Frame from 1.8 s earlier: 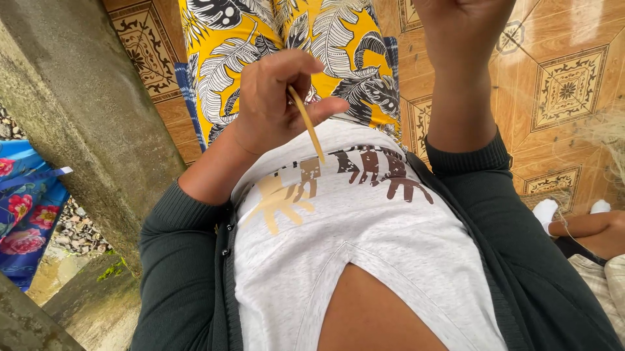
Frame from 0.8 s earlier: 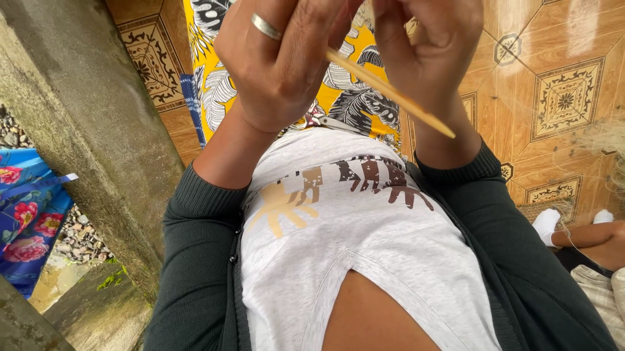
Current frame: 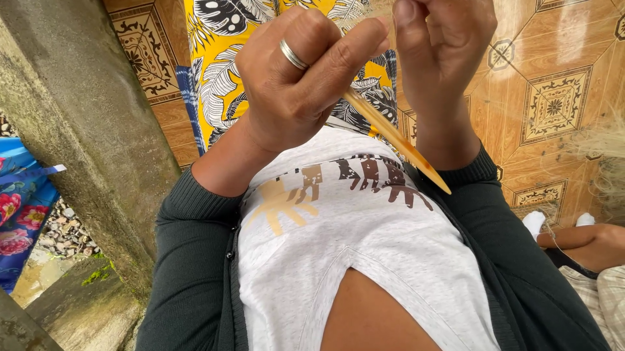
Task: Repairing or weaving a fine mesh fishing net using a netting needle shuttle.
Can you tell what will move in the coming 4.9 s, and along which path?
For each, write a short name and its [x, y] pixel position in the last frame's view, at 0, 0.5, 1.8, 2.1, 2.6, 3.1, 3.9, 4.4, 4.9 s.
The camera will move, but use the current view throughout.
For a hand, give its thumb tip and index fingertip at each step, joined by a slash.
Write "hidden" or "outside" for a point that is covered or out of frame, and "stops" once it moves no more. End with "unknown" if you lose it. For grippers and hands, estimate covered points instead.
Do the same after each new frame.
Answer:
yellow netting needle shuttle: [353, 99] [340, 71] [379, 105] [370, 78] [335, 85] [363, 104] [364, 95] [357, 57] [330, 51]
fine pale mesh fishing net: [598, 156] [595, 166] [618, 171] [620, 173] [606, 174] [614, 177] outside outside outside
left hand: [356, 25]/[375, 23] [354, 9]/[358, 1] [403, 50]/[393, 42] [391, 89]/[378, 4] [354, 102]/[365, 27] [367, 54]/[394, 42] [397, 64]/[397, 41] [349, 59]/[363, 36] [290, 47]/[341, 12]
right hand: outside/[414, 30] [416, 8]/[381, 18] outside/[395, 13] outside/[398, 9] outside/[395, 9] [429, 12]/[401, 9] [417, 18]/[400, 12] [406, 5]/[401, 1] [416, 12]/outside

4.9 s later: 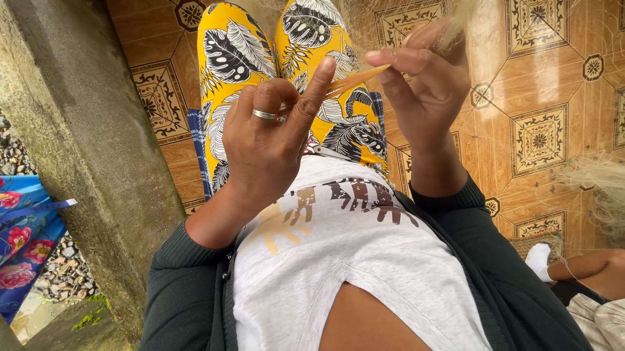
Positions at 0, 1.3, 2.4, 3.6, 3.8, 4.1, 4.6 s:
yellow netting needle shuttle: [317, 95] [308, 97] [320, 92] [309, 186] [223, 188] [317, 116] [293, 107]
fine pale mesh fishing net: [454, 21] [449, 27] [456, 20] [425, 14] [425, 14] [430, 20] [445, 33]
left hand: [287, 92]/[324, 67] [282, 93]/[322, 64] [312, 89]/[338, 62] [353, 178]/[375, 152] [244, 199]/[305, 188] [344, 138]/[336, 82] [324, 117]/[318, 104]
right hand: [380, 66]/[372, 56] [375, 70]/[370, 59] [381, 78]/[372, 68] [370, 33]/[363, 24] [376, 29]/[371, 21] [378, 37]/[374, 32] [387, 59]/[381, 49]

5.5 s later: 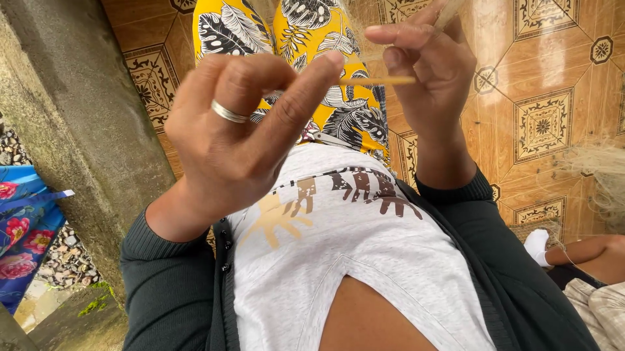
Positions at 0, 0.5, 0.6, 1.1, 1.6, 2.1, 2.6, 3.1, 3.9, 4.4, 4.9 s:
yellow netting needle shuttle: [303, 83] [337, 146] [332, 151] [316, 118] [281, 62] [274, 63] [268, 60] [267, 63] [267, 64] [276, 67] [273, 57]
fine pale mesh fishing net: [447, 14] [450, 15] [449, 16] [448, 15] [447, 16] [442, 18] [437, 19] [434, 22] [432, 24] [425, 25] [419, 26]
left hand: [290, 70]/[334, 56] [350, 151]/[352, 138] [349, 157]/[352, 143] [329, 118]/[353, 104] [316, 47]/[333, 33] [309, 48]/[329, 33] [307, 35]/[323, 31] [318, 31]/[320, 38] [313, 30]/[318, 41] [306, 48]/[307, 81] [318, 57]/[312, 85]
right hand: [388, 46]/[373, 34] [395, 44]/[379, 29] [394, 44]/[379, 31] [393, 49]/[376, 36] [388, 49]/[372, 40] [386, 50]/[368, 45] [385, 47]/[369, 44] [384, 47]/[359, 42] [383, 47]/[356, 43] [377, 52]/[356, 49] [375, 52]/[351, 51]

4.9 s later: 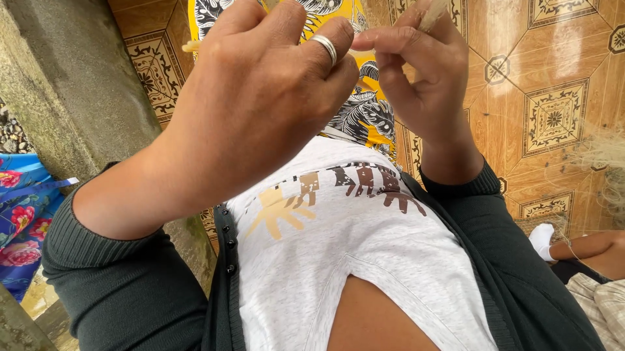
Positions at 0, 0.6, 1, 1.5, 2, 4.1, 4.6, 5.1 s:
yellow netting needle shuttle: [273, 47] [341, 100] [330, 135] [334, 127] [250, 74] hidden hidden hidden
fine pale mesh fishing net: [433, 14] [428, 5] [387, 17] [388, 22] [394, 26] hidden hidden [378, 16]
left hand: [323, 48]/[316, 78] [388, 97]/[390, 107] [347, 142]/[371, 120] [366, 136]/[340, 139] [278, 74]/[283, 90] unknown
right hand: [383, 41]/[358, 41] [386, 26]/[361, 35] outside/[402, 2] [421, 7]/[411, 18] [476, 13]/outside unknown

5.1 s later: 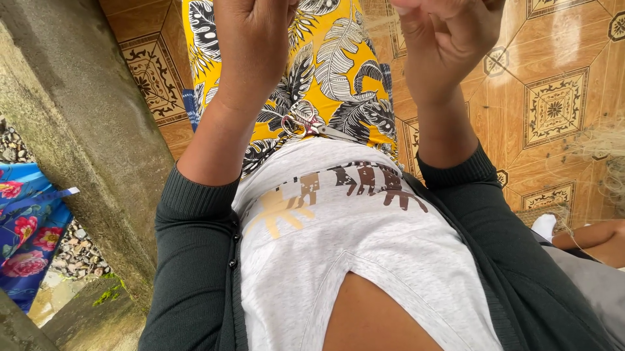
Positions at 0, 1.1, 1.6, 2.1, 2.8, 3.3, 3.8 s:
yellow netting needle shuttle: hidden hidden [250, 20] [264, 32] [263, 40] [261, 47] [243, 55]
fine pale mesh fishing net: [376, 20] [376, 23] [368, 27] [358, 25] [357, 25] [369, 22] outside
left hand: outside/[273, 18] outside/[275, 28] [286, 1]/[265, 31] [319, 38]/[276, 23] [211, 8]/[214, 34] [293, 25]/outside [284, 22]/outside
right hand: outside [375, 47]/[379, 49] [350, 52]/[348, 53] [337, 53]/[336, 52] [339, 48]/[341, 50] [334, 44]/[335, 51] [322, 42]/[319, 44]

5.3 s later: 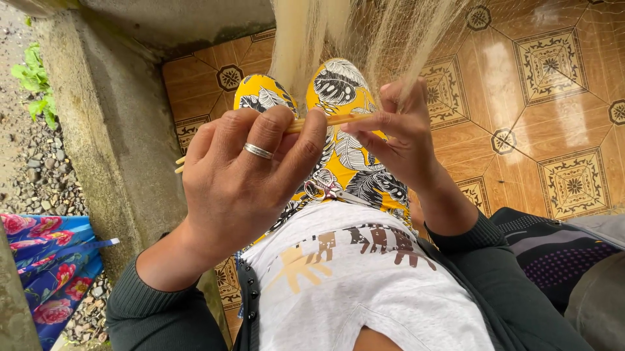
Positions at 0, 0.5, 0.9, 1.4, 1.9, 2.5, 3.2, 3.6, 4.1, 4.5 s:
yellow netting needle shuttle: [283, 129] [284, 147] [316, 131] [307, 66] [262, 69] [251, 83] [284, 108] [271, 121] [272, 124] [265, 123]
fine pale mesh fishing net: [366, 34] outside outside [389, 3] outside outside outside outside outside outside
left hand: [289, 117]/[316, 112] [330, 134]/[329, 130] [330, 137]/[325, 102] [343, 76]/[338, 75] [289, 63]/[291, 65] [279, 78]/[280, 81] [303, 95]/[302, 92] [292, 106]/[293, 101] [294, 110]/[295, 104] [304, 117]/[288, 100]
right hand: [350, 126]/[345, 124] [354, 146]/[349, 144] [365, 157]/[363, 153] [376, 148]/[378, 144] [410, 117]/[417, 116] [413, 95]/[404, 80] [399, 105]/[390, 98] [389, 95]/[393, 84] [384, 94]/[386, 82] [361, 132]/[380, 84]

